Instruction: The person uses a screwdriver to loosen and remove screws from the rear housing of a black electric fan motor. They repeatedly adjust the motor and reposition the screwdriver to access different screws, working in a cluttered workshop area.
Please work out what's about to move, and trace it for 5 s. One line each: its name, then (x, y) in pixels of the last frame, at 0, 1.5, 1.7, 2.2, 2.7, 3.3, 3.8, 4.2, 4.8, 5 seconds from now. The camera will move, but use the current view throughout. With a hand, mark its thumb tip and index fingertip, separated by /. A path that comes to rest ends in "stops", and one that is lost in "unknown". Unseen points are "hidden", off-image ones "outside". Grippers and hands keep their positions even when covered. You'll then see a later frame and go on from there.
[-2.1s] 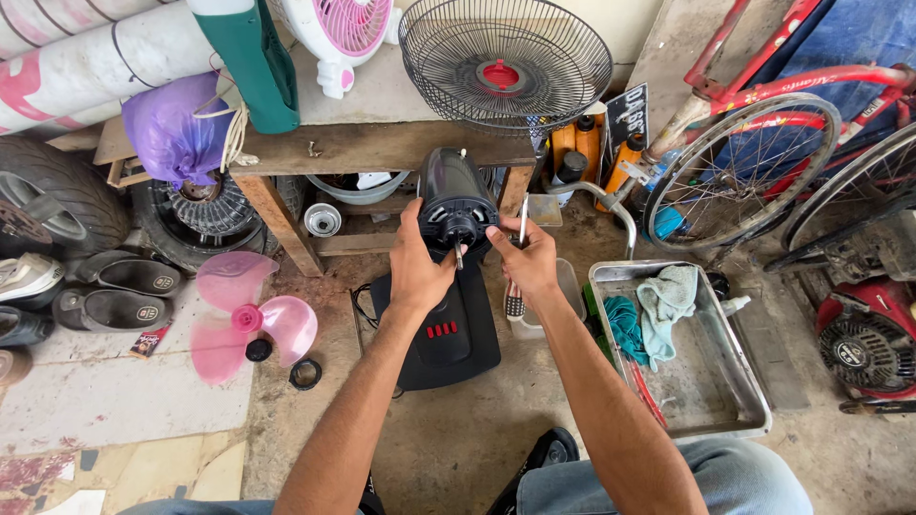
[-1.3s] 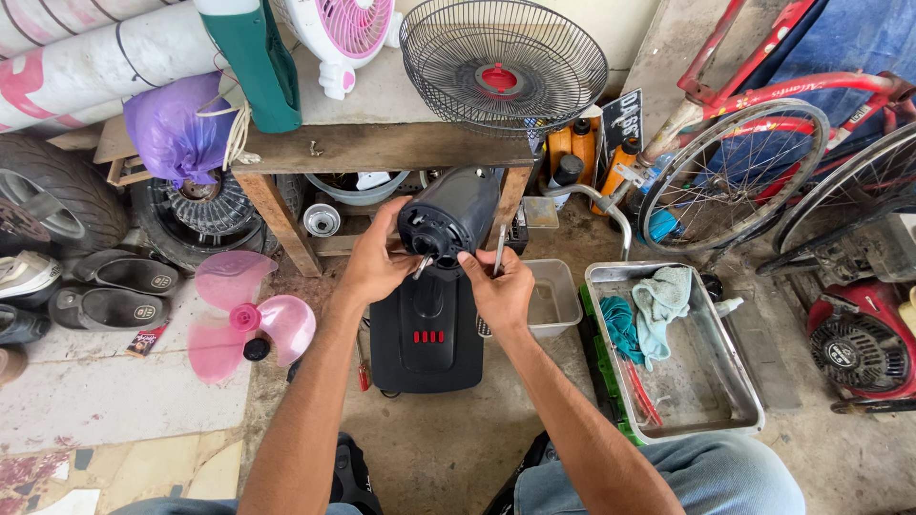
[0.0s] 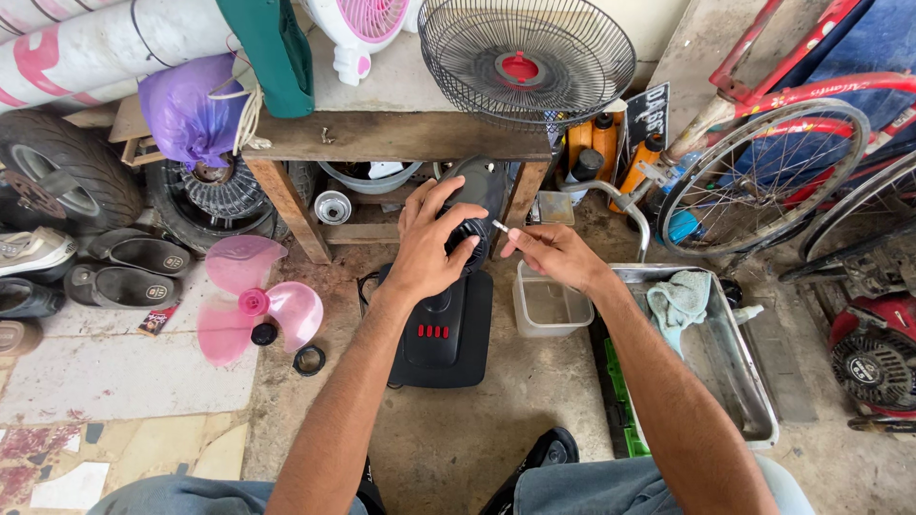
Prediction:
screwdriver with brown patterned handle: (541, 249) (552, 223) (542, 235) (542, 252) (502, 327) (457, 316) (437, 309) (479, 321) (448, 307) (442, 288)
right hand: (511, 232)/(508, 258) (499, 234)/(538, 241) (495, 225)/(532, 260) (513, 214)/(523, 266) (494, 287)/(480, 294) (470, 280)/(463, 277) (463, 273)/(458, 267) (481, 271)/(477, 269) (468, 261)/(465, 268) (461, 253)/(458, 261)

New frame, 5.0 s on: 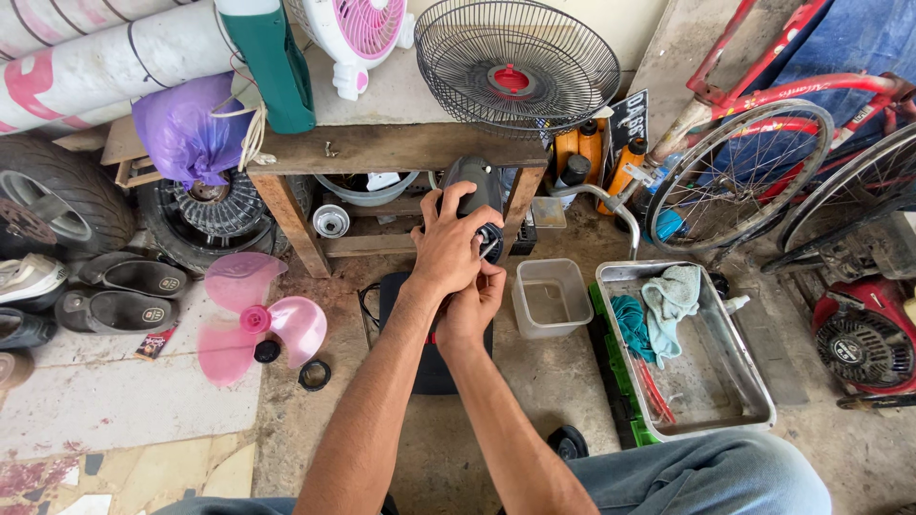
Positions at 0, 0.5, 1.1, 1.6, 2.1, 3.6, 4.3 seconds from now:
screwdriver with brown patterned handle: (458, 292) (455, 298) (456, 307) (517, 279) (516, 256) (521, 259) (546, 293)
left hand: (476, 241)/(498, 231) (496, 229)/(502, 212) (494, 220)/(494, 212) (498, 231)/(496, 212) (494, 229)/(499, 211) (449, 257)/(423, 234) (432, 247)/(418, 240)
right hand: (474, 257)/(472, 265) (463, 261)/(472, 265) (477, 280)/(472, 279) (490, 253)/(505, 242) (492, 248)/(511, 244) (495, 245)/(514, 236) (542, 242)/(514, 241)

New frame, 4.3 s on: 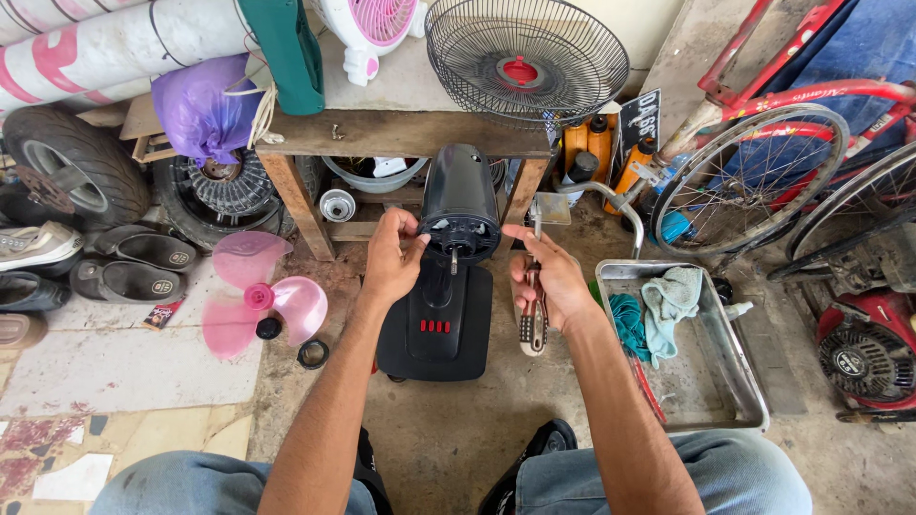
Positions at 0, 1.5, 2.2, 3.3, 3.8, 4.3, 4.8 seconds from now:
screwdriver with brown patterned handle: (534, 286) (546, 302) (515, 286) (476, 304) (492, 309) (459, 297) (446, 287)
left hand: (427, 236)/(413, 229) (479, 242)/(493, 193) (476, 243)/(492, 196) (491, 223)/(490, 200) stops
right hand: (532, 235)/(505, 233) (529, 277)/(516, 247) (506, 278)/(503, 258) (481, 278)/(488, 250) (489, 272)/(490, 251) (472, 260)/(467, 245) (467, 255)/(466, 258)

